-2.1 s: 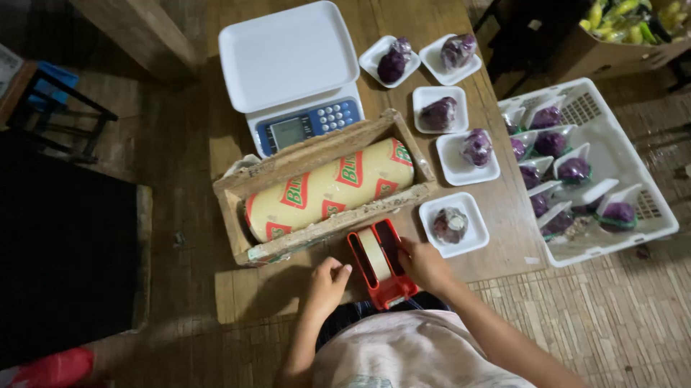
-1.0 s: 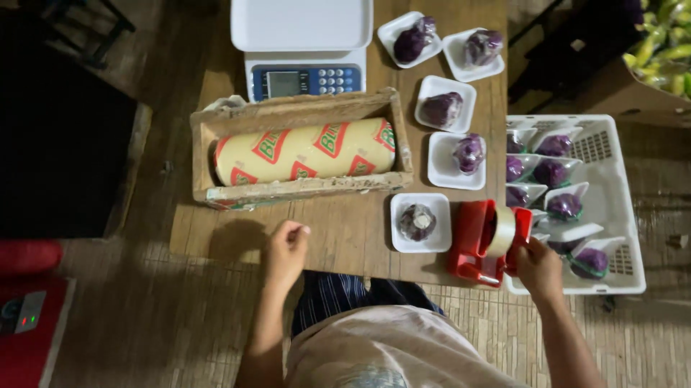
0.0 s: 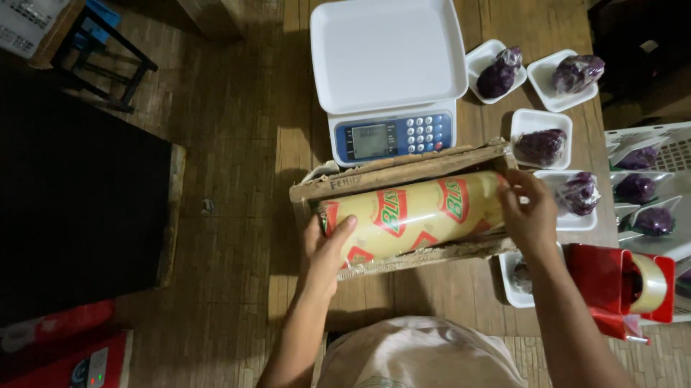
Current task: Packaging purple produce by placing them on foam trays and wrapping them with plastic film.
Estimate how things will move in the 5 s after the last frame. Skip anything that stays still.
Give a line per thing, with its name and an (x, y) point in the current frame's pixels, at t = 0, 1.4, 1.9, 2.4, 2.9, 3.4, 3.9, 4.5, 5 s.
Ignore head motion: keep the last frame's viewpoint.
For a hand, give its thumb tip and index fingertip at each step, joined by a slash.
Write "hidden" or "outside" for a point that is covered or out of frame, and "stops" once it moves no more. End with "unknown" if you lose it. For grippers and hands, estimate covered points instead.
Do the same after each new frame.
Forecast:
yellow plastic film roll: (412, 216) (366, 219) (348, 233) (357, 239) (405, 239) (415, 222) (423, 218) (430, 180) (430, 180)
white and blue digital scale: (390, 78) (390, 78) (390, 78) (390, 78) (390, 78) (390, 78) (390, 78) (390, 78) (388, 59)
black utility knife: hidden hidden hidden hidden (565, 168) (520, 207) hidden hidden hidden
left hand: (347, 224)/(337, 218) (271, 270)/(260, 251) (260, 279)/(250, 261) (264, 282)/(255, 260) (313, 254)/(306, 241) (341, 211)/(329, 209) (344, 220)/(322, 212) (292, 56)/(307, 77) outside/(333, 36)
right hand: (504, 187)/(509, 173) (402, 213)/(399, 181) (430, 216)/(428, 207) (434, 219)/(426, 205) (565, 183)/(557, 191) (522, 204)/(510, 202) (476, 248)/(468, 240) (493, 65)/(468, 84) outside/(446, 49)

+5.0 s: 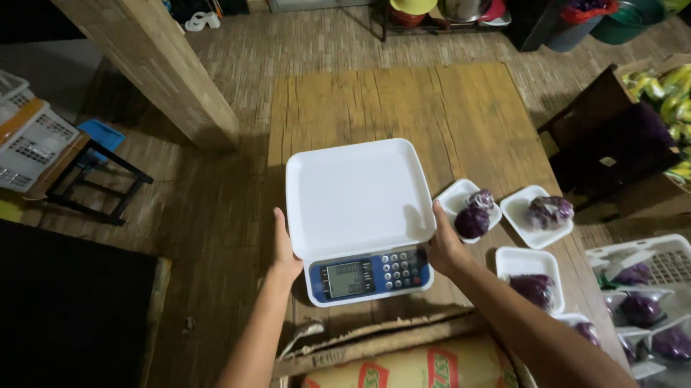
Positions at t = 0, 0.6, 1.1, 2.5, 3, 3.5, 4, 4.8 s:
wooden film holder box: (402, 356) (402, 356) (402, 356) (394, 365) (377, 305) (358, 282) (380, 320) (380, 320)
white and blue digital scale: (362, 219) (352, 127) (353, 118) (359, 195) stops
left hand: (275, 193)/(307, 203) (270, 103)/(305, 119) (267, 114)/(299, 124) outside/(264, 377) (277, 321)/(262, 304) (270, 293)/(252, 278) outside outside
right hand: (434, 179)/(417, 204) (421, 102)/(403, 128) (420, 97)/(399, 115) outside/(517, 343) (500, 343)/(502, 305) (525, 338)/(531, 314) outside (420, 359)/(416, 353)

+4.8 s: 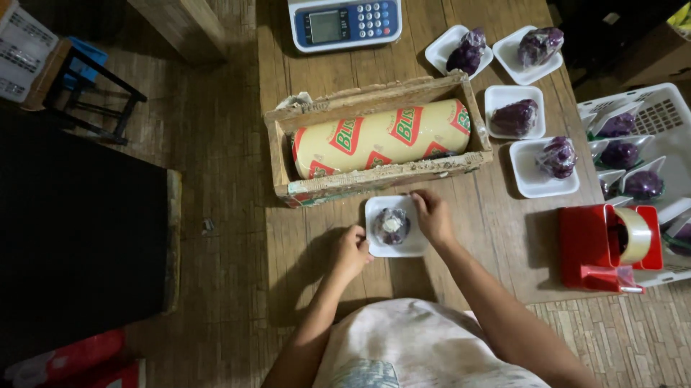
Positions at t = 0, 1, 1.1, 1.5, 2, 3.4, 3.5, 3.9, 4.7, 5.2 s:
left hand: (367, 241)/(366, 232) (393, 222)/(393, 220) (397, 227)/(393, 219) (395, 227)/(380, 207) (381, 221)/(375, 221) (372, 214)/(362, 204) (355, 205)/(353, 197) (310, 171)/(306, 161) (309, 171)/(302, 161) (310, 170)/(301, 158)
right hand: (416, 191)/(412, 190) (437, 217)/(429, 212) (438, 218)/(430, 212) (435, 217)/(431, 211) (417, 230)/(418, 221) (471, 135)/(471, 117) (465, 137)/(466, 110) (457, 140)/(464, 141) (435, 143)/(456, 133) (429, 144)/(450, 137)

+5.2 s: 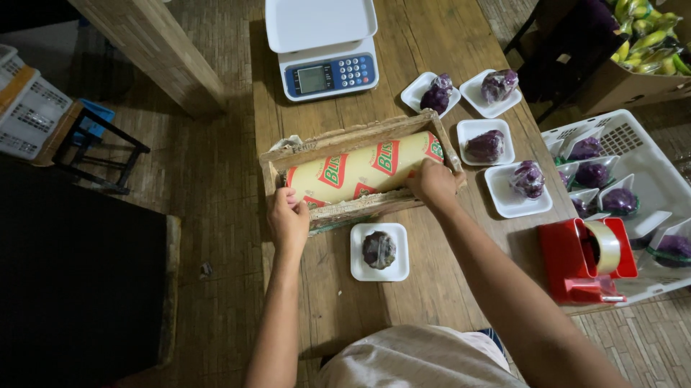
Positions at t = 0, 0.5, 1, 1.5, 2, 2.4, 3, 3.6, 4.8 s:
black utility knife: hidden hidden hidden (355, 185) (485, 228) (473, 238) stops
left hand: (303, 205)/(294, 194) (298, 193)/(283, 185) (298, 194)/(283, 187) (299, 193)/(284, 186) (300, 193)/(290, 187) (300, 190)/(291, 187) (288, 165)/(288, 176) (285, 152)/(284, 166) (286, 154)/(285, 163)
right hand: (411, 176)/(430, 168) (402, 184)/(400, 183) (368, 188)/(380, 187) (370, 180)/(372, 173) (517, 236)/(513, 241) (488, 211)/(495, 206) (446, 157)/(437, 144) (413, 149)/(413, 151) (419, 149)/(420, 145)

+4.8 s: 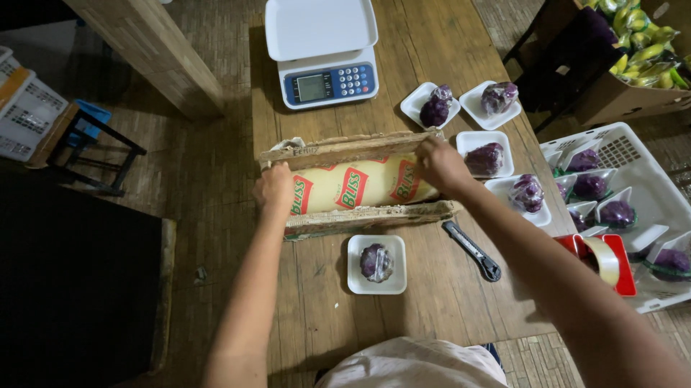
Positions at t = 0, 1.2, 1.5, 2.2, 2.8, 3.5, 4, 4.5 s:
left hand: (283, 164)/(283, 173) (408, 161)/(406, 162) (415, 166)/(412, 167) (414, 157)/(410, 156) (403, 177)/(394, 166) (412, 170)/(417, 163) (417, 155)/(412, 154) (341, 185)/(338, 179)
right hand: (419, 160)/(420, 157) (431, 155)/(427, 152) (431, 158)/(429, 153) (422, 164)/(416, 144) (409, 133)/(407, 128) (427, 151)/(420, 144) (412, 163)/(407, 151) (416, 131)/(413, 127)

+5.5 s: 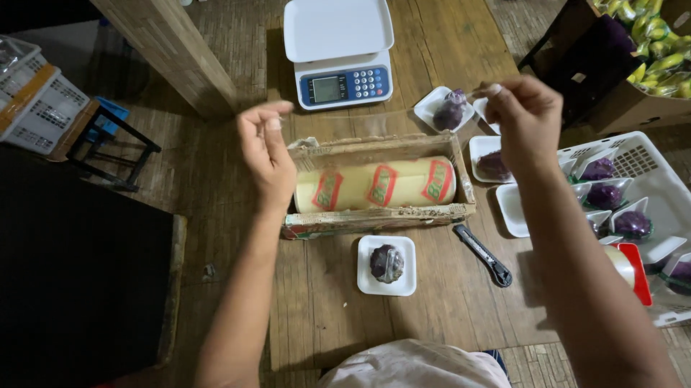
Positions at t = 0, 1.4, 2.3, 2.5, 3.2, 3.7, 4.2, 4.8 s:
white foam tray: (387, 265) (387, 265) (371, 261) (364, 267) (365, 269) (365, 269) (388, 312) (398, 312)
wrapped purple cabbage: (387, 263) (387, 263) (369, 262) (372, 265) (356, 267) (344, 268) (381, 322) (420, 319)
left hand: (272, 117)/(282, 119) (415, 137)/(413, 142) (410, 139)/(409, 145) (411, 140)/(408, 147) (408, 142)/(406, 149) (409, 146)/(409, 152) (410, 151)/(403, 159) (414, 150)/(412, 151)
right hand: (488, 88)/(485, 87) (416, 271)/(420, 269) (369, 266)/(389, 256) (379, 266)/(388, 256) (368, 265)/(384, 254) (389, 260)/(382, 255) (413, 296)/(398, 284) (423, 291)/(410, 288)

